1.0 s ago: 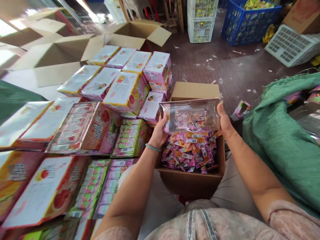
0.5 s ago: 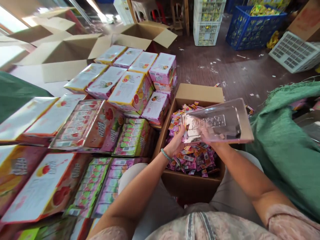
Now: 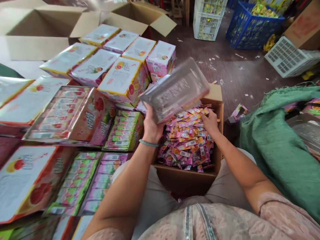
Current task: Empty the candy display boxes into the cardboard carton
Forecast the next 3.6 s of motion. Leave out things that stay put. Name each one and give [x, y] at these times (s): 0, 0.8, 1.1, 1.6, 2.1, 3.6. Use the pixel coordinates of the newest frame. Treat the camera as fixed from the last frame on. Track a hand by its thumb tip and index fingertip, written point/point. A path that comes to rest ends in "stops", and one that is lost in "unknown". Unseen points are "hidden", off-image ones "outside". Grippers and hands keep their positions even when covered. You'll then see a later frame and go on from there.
pink and yellow candy display box with clear lid: [175, 91] [163, 84] [193, 99] hidden hidden hidden
purple passion fruit candy display box: [105, 181] [105, 181] [105, 181] [105, 181] [94, 198] [177, 145]
left hand: [149, 103]/[159, 99] [140, 103]/[153, 99] [177, 111]/[175, 105] [196, 125]/[191, 121] [122, 151]/[104, 151] [167, 150]/[165, 130]
right hand: [196, 112]/[195, 113] [192, 158]/[194, 141] [180, 109]/[191, 97] unknown

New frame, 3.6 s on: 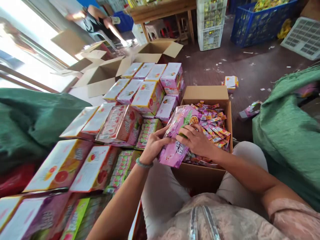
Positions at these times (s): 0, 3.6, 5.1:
purple passion fruit candy display box: [180, 135] [203, 106] hidden
left hand: [173, 140]/[173, 126] [171, 111]/[184, 111] [140, 132]/[143, 135]
right hand: [181, 141]/[173, 139] [217, 107]/[219, 98] [227, 99]/[225, 101]

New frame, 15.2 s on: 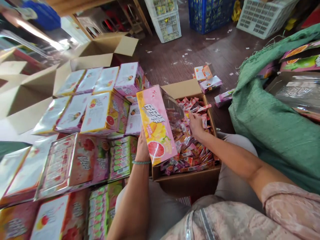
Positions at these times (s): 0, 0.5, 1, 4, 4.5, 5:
yellow and pink grapefruit candy display box: hidden [171, 124] [153, 126] hidden hidden hidden
green and pink guava candy display box: hidden hidden hidden [146, 225] [149, 221] [152, 237]
right hand: [189, 107]/[190, 118] [181, 109]/[181, 118] [176, 111]/[177, 118] unknown

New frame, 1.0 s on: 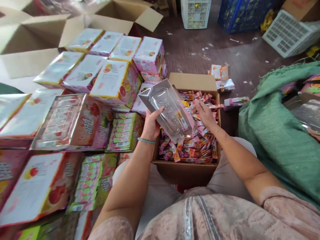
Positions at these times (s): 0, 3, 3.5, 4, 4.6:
green and pink guava candy display box: hidden [128, 203] [131, 200] [133, 215] [128, 181]
left hand: [164, 108]/[159, 103] [137, 202]/[122, 210] [141, 201]/[123, 210] [130, 216]/[124, 216] [135, 191]/[128, 150]

